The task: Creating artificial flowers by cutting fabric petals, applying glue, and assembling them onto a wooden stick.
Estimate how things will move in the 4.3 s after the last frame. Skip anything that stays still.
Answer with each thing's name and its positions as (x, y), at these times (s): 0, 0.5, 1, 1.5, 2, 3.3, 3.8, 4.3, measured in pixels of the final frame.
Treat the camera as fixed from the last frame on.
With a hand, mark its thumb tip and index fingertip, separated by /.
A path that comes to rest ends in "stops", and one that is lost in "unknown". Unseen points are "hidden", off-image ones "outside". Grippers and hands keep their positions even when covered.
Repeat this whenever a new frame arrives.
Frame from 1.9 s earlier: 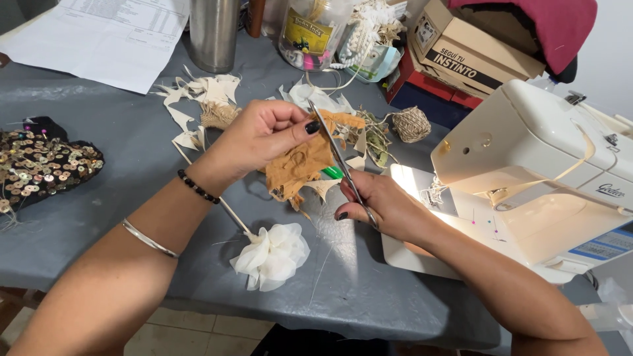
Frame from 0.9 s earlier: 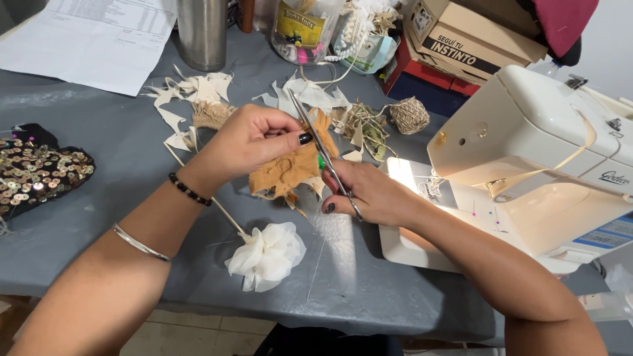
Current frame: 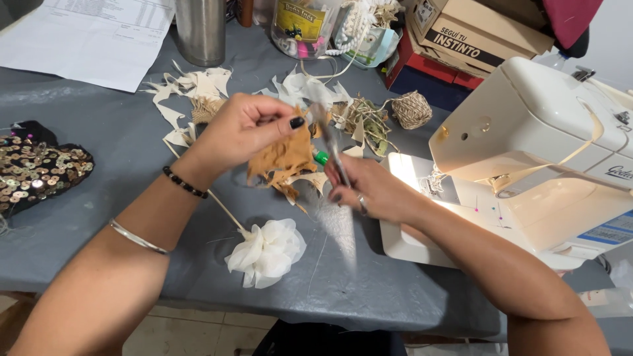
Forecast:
silver metal scissors: (333, 153) (356, 68) (349, 84) (329, 88) (371, 87) (389, 87) stops
small orange fabric piece: (285, 148) (293, 107) (299, 122) (244, 73) (308, 119) (293, 110) (312, 126) (312, 123)
ragged orange fabric remnant: (287, 177) (282, 150) (287, 165) (276, 153) stops
left hand: (298, 126)/(307, 127) (279, 95)/(261, 78) (301, 127)/(298, 123) (231, 59)/(212, 52) (298, 128)/(271, 103) (301, 133)/(302, 98) (309, 145)/(324, 106) (311, 139)/(314, 103)
right hand: (325, 198)/(336, 188) (315, 110)/(326, 97) (311, 123)/(322, 109) (315, 129)/(327, 111) (329, 104)/(343, 99) (348, 94)/(364, 86) (329, 117)/(341, 93) (335, 103)/(345, 80)

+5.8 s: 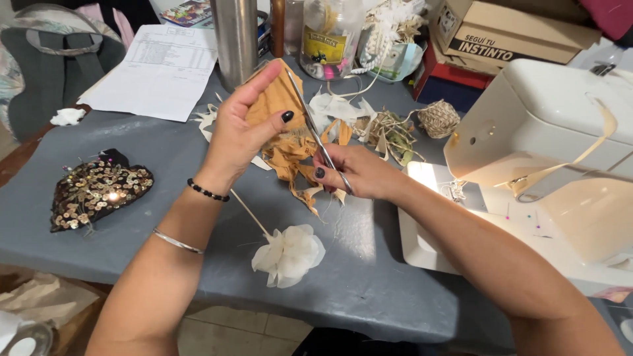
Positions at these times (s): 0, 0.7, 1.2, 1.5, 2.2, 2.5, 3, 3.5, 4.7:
small orange fabric piece: (275, 99) (274, 98) (256, 89) (271, 98) (276, 102) (280, 104) (281, 107) (278, 103) (296, 118)
left hand: (289, 117)/(277, 66) (285, 115)/(273, 64) (269, 99)/(246, 55) (284, 117)/(270, 67) (289, 118)/(274, 71) (292, 120)/(280, 73) (290, 124)/(284, 74) (290, 123)/(281, 74) (302, 139)/(301, 95)
right hand: (313, 173)/(324, 174) (316, 168)/(323, 174) (321, 171)/(329, 184) (327, 165)/(336, 181) (311, 173)/(326, 178) (317, 171)/(325, 182) (318, 172)/(322, 180) (314, 172)/(326, 181) (319, 161)/(325, 176)

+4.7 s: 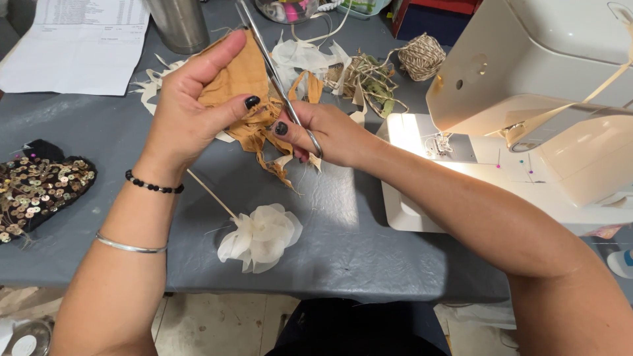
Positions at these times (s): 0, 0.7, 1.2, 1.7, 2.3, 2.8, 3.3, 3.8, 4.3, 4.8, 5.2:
silver metal scissors: (279, 87) (282, 86) (280, 84) (282, 84) (294, 91) (302, 179) hidden hidden hidden hidden hidden
small orange fabric piece: (240, 73) (247, 83) (244, 84) (247, 86) (236, 71) (283, 288) (415, 309) (448, 324) outside outside outside
left hand: (252, 100)/(241, 40) (259, 107)/(250, 49) (257, 106)/(250, 50) (260, 109)/(256, 52) (250, 97)/(237, 34) (297, 313)/(280, 258) (395, 343)/(369, 283) outside/(390, 336) outside outside outside
right hand: (275, 125)/(289, 140) (273, 124)/(292, 134) (275, 122)/(285, 137) (277, 122)/(283, 134) (294, 139)/(305, 123) (364, 239)/(287, 245) (434, 311)/(424, 310) (474, 329)/(466, 324) outside/(427, 355) outside/(427, 343) (421, 352)/(419, 351)

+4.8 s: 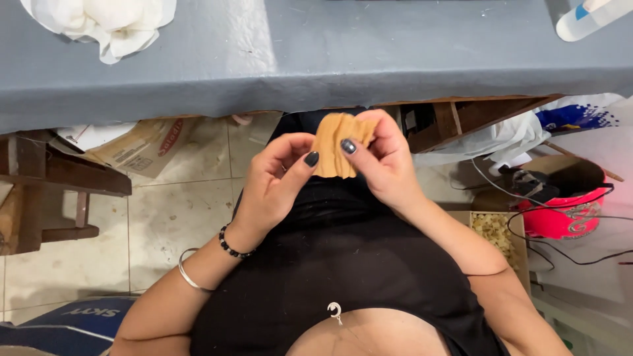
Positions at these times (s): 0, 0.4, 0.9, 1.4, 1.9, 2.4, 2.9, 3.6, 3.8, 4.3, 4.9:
silver metal scissors: hidden hidden hidden hidden hidden hidden hidden outside outside outside (318, 172)
small orange fabric piece: (338, 144) (328, 154) (319, 153) (324, 155) (329, 146) (317, 172) (307, 182) (170, 192) (171, 191) (152, 165) (279, 68)
left hand: (320, 151)/(324, 138) (304, 147)/(314, 148) (284, 130)/(302, 139) (282, 148)/(294, 146) (292, 148)/(304, 144) (321, 171)/(296, 159) (298, 184)/(309, 153) (170, 219)/(139, 178) (171, 218)/(139, 176) (167, 195)/(110, 152) (280, 117)/(248, 38)
right hand: (351, 142)/(356, 128) (349, 136)/(348, 138) (347, 141)/(344, 139) (368, 134)/(367, 142) (369, 122)/(366, 124) (327, 142)/(331, 138) (309, 140)/(316, 124) outside outside unknown

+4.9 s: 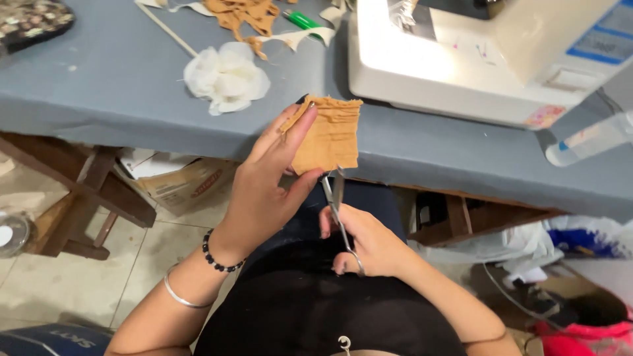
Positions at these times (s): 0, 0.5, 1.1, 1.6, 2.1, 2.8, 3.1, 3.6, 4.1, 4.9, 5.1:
silver metal scissors: (336, 215) (334, 210) (333, 202) (339, 208) (335, 203) (338, 206) (339, 204) (343, 201) (344, 198) (363, 215) (393, 142)
small orange fabric piece: (326, 135) (333, 153) (322, 146) (332, 157) (326, 153) (333, 168) (327, 162) (331, 174) (331, 181) (298, 163) (281, 161)
left hand: (319, 167)/(312, 115) (318, 185)/(325, 132) (316, 184)/(314, 117) (322, 195)/(327, 133) (317, 193)/(319, 125) (326, 211)/(331, 144) (325, 209)/(323, 137) (332, 220)/(332, 145) (334, 228)/(338, 155) (309, 214)/(300, 139) (285, 190)/(293, 152)
right hand: (331, 265)/(329, 235) (329, 261)/(331, 234) (323, 255)/(339, 240) (334, 268)/(336, 239) (324, 258)/(341, 243) (323, 260)/(340, 244) (319, 255)/(344, 244) (328, 254)/(343, 243) (336, 251)/(345, 243) (376, 266)/(382, 236) (404, 197)/(406, 158)

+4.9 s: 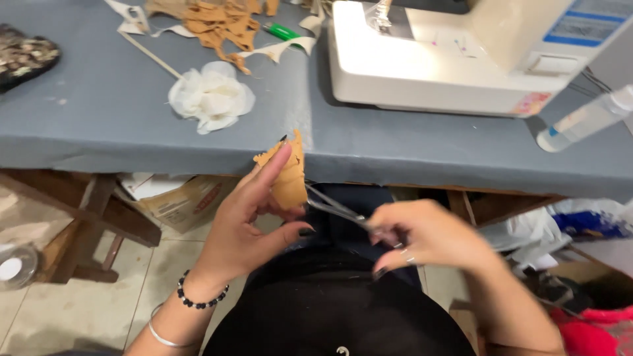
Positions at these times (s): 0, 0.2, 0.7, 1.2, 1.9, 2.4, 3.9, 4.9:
silver metal scissors: (358, 219) (383, 144) (355, 125) stops
small orange fabric piece: (287, 174) (270, 174) (307, 188) (325, 188) (340, 188) (337, 189) (327, 197) (343, 208)
left hand: (303, 223)/(287, 150) (276, 202)/(281, 164) (294, 197)/(310, 183) (309, 195)/(309, 179) (321, 197)/(321, 181) (313, 193)/(319, 191) (309, 195)/(306, 184) (323, 208)/(329, 204)
right hand: (375, 268)/(379, 238) (398, 198)/(398, 158) (323, 211)/(318, 174) (342, 184)/(340, 181) (339, 187)/(339, 184) (342, 183)/(342, 181) (343, 194)/(339, 199) (344, 208)/(340, 186)

